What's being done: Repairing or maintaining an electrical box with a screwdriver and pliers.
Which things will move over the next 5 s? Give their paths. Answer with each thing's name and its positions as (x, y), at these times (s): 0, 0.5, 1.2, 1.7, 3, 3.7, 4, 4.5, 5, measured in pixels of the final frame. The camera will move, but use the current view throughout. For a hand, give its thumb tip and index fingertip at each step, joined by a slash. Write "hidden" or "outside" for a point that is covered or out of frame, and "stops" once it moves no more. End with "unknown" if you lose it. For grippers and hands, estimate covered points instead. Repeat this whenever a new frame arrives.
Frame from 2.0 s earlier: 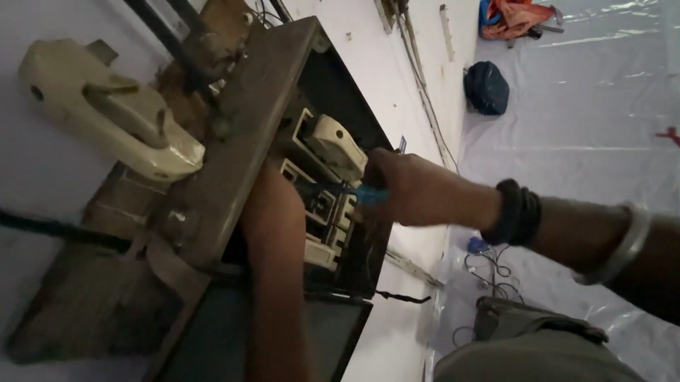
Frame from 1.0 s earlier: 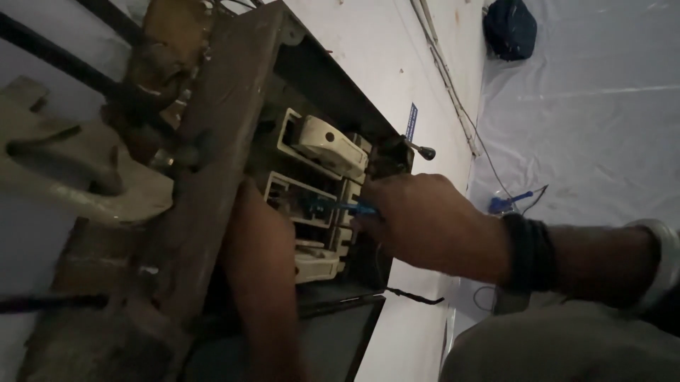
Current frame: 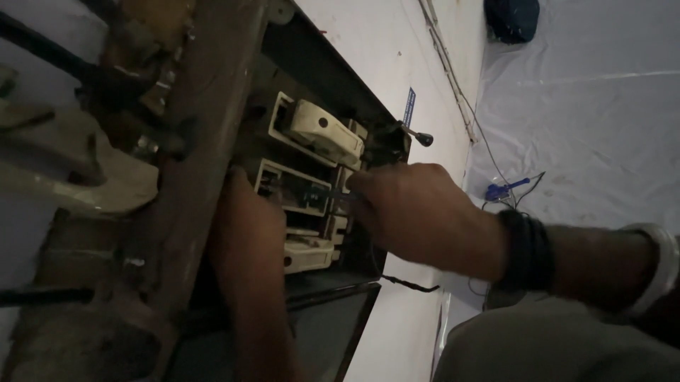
blue-handled screwdriver: (342, 196) (336, 197) (348, 202) (373, 236) (335, 202) (353, 200) (356, 197) (351, 185) (336, 191)
left hand: (265, 200)/(242, 180) (271, 194)/(246, 179) (274, 202)/(247, 186) (269, 205)/(243, 191) (273, 190)/(250, 178) (278, 189)/(248, 170) (281, 189)/(249, 172) (270, 195)/(253, 183) (269, 206)/(255, 196)
right hand: (350, 209)/(357, 197) (358, 203)/(340, 191) (350, 207)/(343, 184) (344, 212)/(332, 203) (338, 209)/(340, 195) (362, 210)/(351, 204) (364, 207)/(345, 196) (381, 224)/(342, 190) (355, 195)/(348, 180)

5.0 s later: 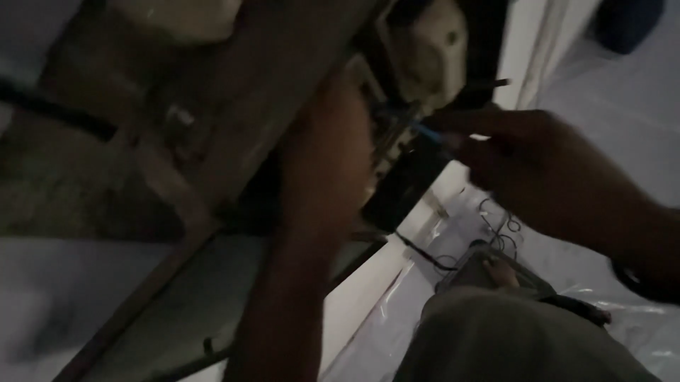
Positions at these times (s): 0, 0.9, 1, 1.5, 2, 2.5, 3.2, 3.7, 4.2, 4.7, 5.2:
blue-handled screwdriver: (433, 136) (460, 147) (467, 156) (479, 177) (476, 183) (455, 178) (444, 174) (457, 146) (456, 139) (461, 140) (459, 153)
left hand: (357, 115)/(343, 95) (355, 74)/(327, 72) (351, 74)/(329, 77) (351, 65)/(325, 64) (457, 148)/(455, 162) (403, 139)/(423, 127) (398, 132)/(424, 125) (414, 116)/(428, 107) (416, 116)/(437, 113) (416, 115)/(445, 114) (416, 120)/(437, 114)
right hand: (460, 152)/(449, 130) (465, 173)/(453, 147) (466, 176)/(455, 154) (483, 199)/(476, 194) (495, 208)/(480, 180) (479, 207)/(477, 172) (466, 194)/(455, 159) (484, 183)/(487, 150) (497, 155)/(499, 135) (485, 172)/(491, 136) (492, 172)/(489, 150)

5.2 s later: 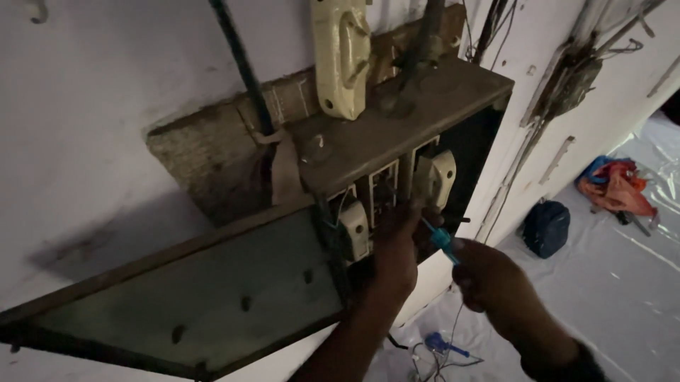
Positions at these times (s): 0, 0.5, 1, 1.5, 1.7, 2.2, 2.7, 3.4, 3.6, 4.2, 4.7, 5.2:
blue-handled screwdriver: (437, 235) (440, 231) (437, 236) (434, 236) (435, 241) (435, 244) (435, 242) (423, 243) (422, 243) (426, 311) outside (361, 371)
left hand: (415, 200)/(428, 203) (413, 199)/(428, 209) (410, 203)/(424, 212) (407, 207)/(414, 208) (407, 208)/(416, 211) (409, 209)/(424, 221) (406, 211)/(407, 214) (399, 208)/(411, 213) (402, 215)/(404, 220) (406, 268)/(418, 275) (363, 367)/(373, 379) (374, 363)/(383, 372)
right hand: (456, 255)/(456, 242) (465, 249)/(447, 244) (457, 273)/(447, 242) (458, 249)/(448, 249) (450, 258)/(445, 237) (456, 272)/(447, 241) (457, 276)/(446, 259) (436, 270)/(429, 232) (438, 266)/(432, 241) (431, 228)/(428, 211) (384, 173)/(379, 145) (384, 168)/(386, 150)

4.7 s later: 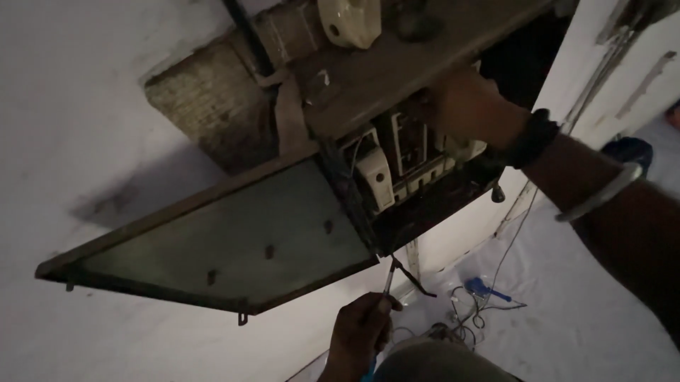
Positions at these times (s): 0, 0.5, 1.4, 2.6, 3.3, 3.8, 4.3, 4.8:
blue-handled screwdriver: (378, 324) (385, 305) (378, 257) (416, 200) (416, 197) (413, 199) (417, 201) (417, 205)
thin green wire: hidden hidden (418, 198) (460, 193) (457, 201) (461, 189) (442, 215) (452, 207)
left hand: (387, 301)/(396, 312) (397, 298)/(406, 307) (405, 249)/(395, 262) (435, 160)/(442, 184) (431, 158)/(443, 181) (430, 160)/(437, 186) stops
right hand: (410, 112)/(405, 80) (411, 107)/(414, 87) (434, 198)/(436, 183) (477, 196)/(480, 192) (471, 229)/(464, 233) (480, 194)/(475, 182) (445, 246)/(439, 237) (481, 228)/(473, 229)

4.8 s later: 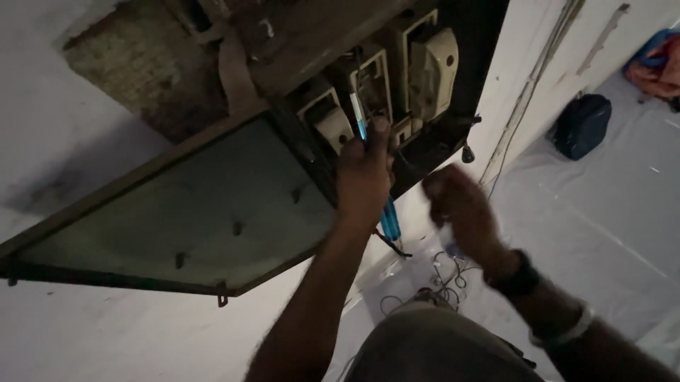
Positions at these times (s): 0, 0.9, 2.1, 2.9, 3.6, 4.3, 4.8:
blue-handled screwdriver: (374, 168) (371, 166) (375, 169) (372, 160) (370, 171) (367, 172) (353, 182)
thin green wire: (410, 167) (414, 129) (410, 181) (411, 212) (467, 159) (416, 209) (660, 205)
left hand: (380, 118)/(392, 150) (377, 120)/(387, 152) (382, 122)/(389, 154) (381, 118)/(390, 146) (378, 122)/(383, 155) (378, 122)/(385, 155) (364, 135)/(381, 157)
right hand: (442, 185)/(434, 187) (443, 149)/(442, 141) (443, 210)/(436, 217) (463, 221)/(461, 218) (568, 174)/(546, 180) (545, 196)/(539, 175) (587, 202)/(578, 195)

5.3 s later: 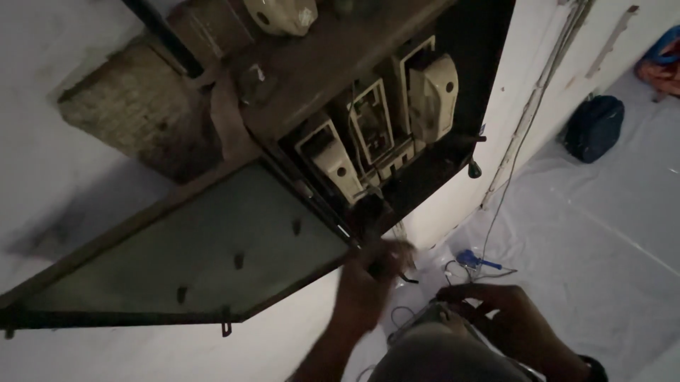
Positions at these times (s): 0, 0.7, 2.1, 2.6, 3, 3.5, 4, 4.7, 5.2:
blue-handled screwdriver: (370, 260) (322, 300) (356, 176) (352, 173) (349, 185) (334, 212) (351, 279) (357, 269) (350, 259)
thin green wire: (446, 278) (359, 265) hidden hidden hidden hidden (385, 238) (383, 240) (366, 227)
left hand: (400, 249)/(405, 257) (374, 288)/(352, 257) (381, 139)/(382, 138) (377, 138)/(379, 140) (370, 145)/(374, 147) (355, 206)/(359, 218) (389, 258)/(378, 235) (383, 251)/(374, 234) (370, 230)/(361, 220)
right hand: (457, 306)/(439, 285) (399, 205)/(400, 167) (402, 170)/(376, 145) (418, 168)/(417, 156) (399, 181)/(400, 166) (417, 243)/(414, 234) (418, 253)/(414, 249) (396, 246)/(396, 242) (368, 209)/(372, 207)

